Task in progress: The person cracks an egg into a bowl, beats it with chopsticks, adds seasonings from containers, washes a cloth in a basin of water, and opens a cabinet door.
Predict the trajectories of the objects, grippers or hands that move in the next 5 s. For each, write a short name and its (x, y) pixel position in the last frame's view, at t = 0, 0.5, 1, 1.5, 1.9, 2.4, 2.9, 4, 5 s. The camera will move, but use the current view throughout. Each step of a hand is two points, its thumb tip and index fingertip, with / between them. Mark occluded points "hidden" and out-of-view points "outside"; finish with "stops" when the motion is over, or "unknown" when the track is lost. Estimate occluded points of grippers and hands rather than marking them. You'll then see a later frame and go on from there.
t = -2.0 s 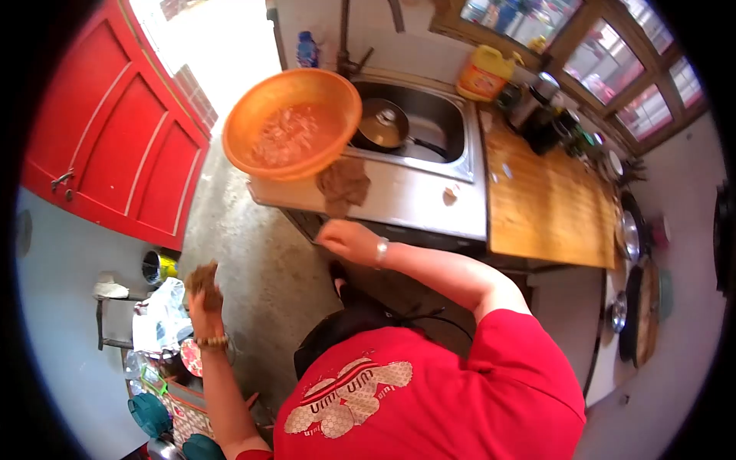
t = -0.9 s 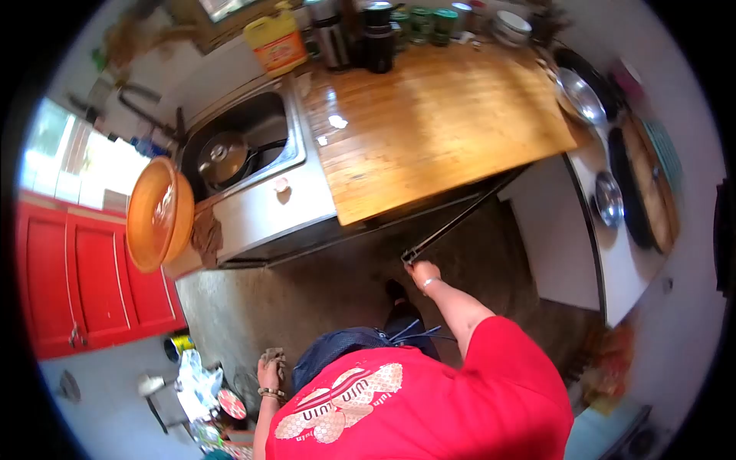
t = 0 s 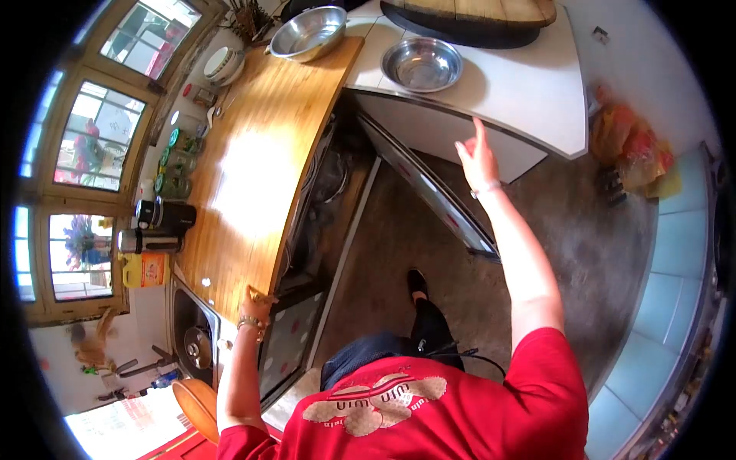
beige cleaning cloth: (260, 300) (262, 299) (260, 298) (259, 296) (258, 295) (258, 296) (256, 299) (360, 442) (435, 415)
small stainless steel bowl: (422, 66) (415, 82) (385, 200) (335, 160) hidden hidden hidden hidden hidden
gray polka-dot cabinet door: (428, 186) (428, 186) (428, 186) (428, 186) (428, 186) (437, 135) (413, 186) (304, 259) (284, 289)
left hand: (270, 300)/(251, 286) (266, 302)/(248, 289) (271, 302)/(249, 288) (266, 299)/(245, 282) (269, 301)/(247, 285) (268, 302)/(245, 287) (264, 305)/(248, 294) (352, 452)/(353, 443) (418, 418)/(426, 413)
right hand: (458, 148)/(475, 123) (440, 117)/(440, 105) (401, 207)/(395, 218) (318, 181)/(314, 174) (346, 160)/(346, 147) (464, 139)/(469, 118) (450, 209)/(452, 199) (310, 245)/(309, 245) (288, 243)/(290, 243)

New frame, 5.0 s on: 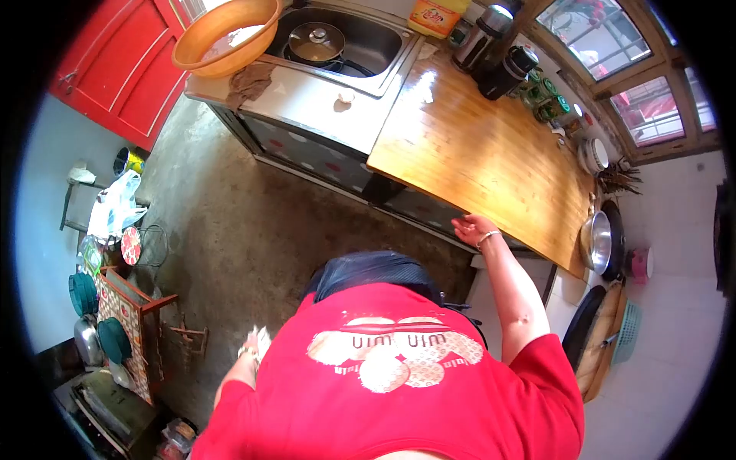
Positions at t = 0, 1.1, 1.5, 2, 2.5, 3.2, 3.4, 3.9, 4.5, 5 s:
beige cleaning cloth: (260, 343) (255, 315) (229, 370) (230, 402) (270, 416) (249, 399) (249, 393) (241, 377) (216, 347) (255, 297)
gray polka-dot cabinet door: (435, 214) (435, 214) (435, 214) (435, 214) (441, 204) (455, 219) (457, 217) (449, 252) (465, 333) (488, 324)
left hand: (255, 327)/(256, 330) (250, 303)/(254, 309) (234, 367)/(235, 367) (221, 405)/(226, 401) (275, 412)/(257, 406) (246, 395)/(238, 388) (230, 390)/(235, 383) (227, 372)/(231, 365) (201, 336)/(212, 334) (246, 283)/(253, 286)
right hand: (466, 216)/(463, 215) (446, 220)/(442, 221) (394, 221)/(393, 222) (386, 224)/(387, 228) (395, 183)/(402, 185) (438, 182)/(427, 183) (442, 185)/(434, 184) (426, 237)/(423, 235) (456, 369)/(454, 364) (476, 379)/(476, 380)

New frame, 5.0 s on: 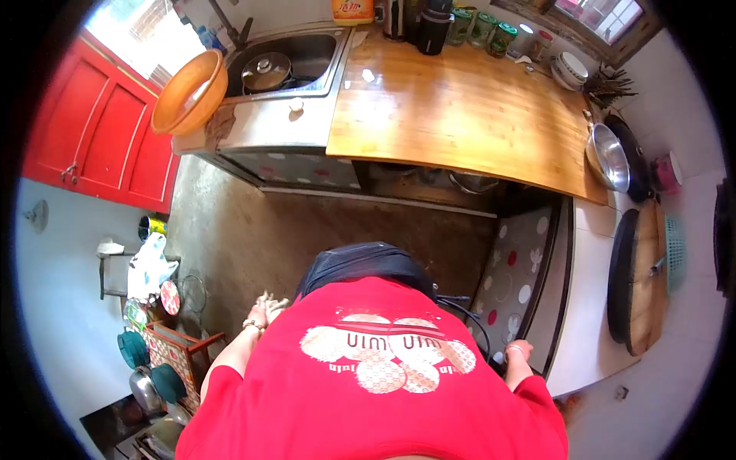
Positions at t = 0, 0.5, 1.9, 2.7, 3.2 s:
beige cleaning cloth: (273, 307) (285, 238) (249, 443) outside outside
left hand: (260, 295)/(270, 298) (280, 237)/(276, 226) (242, 447)/(238, 440) outside outside
right hand: (520, 347)/(522, 349) (521, 345)/(529, 350) (241, 439)/(235, 434) outside outside

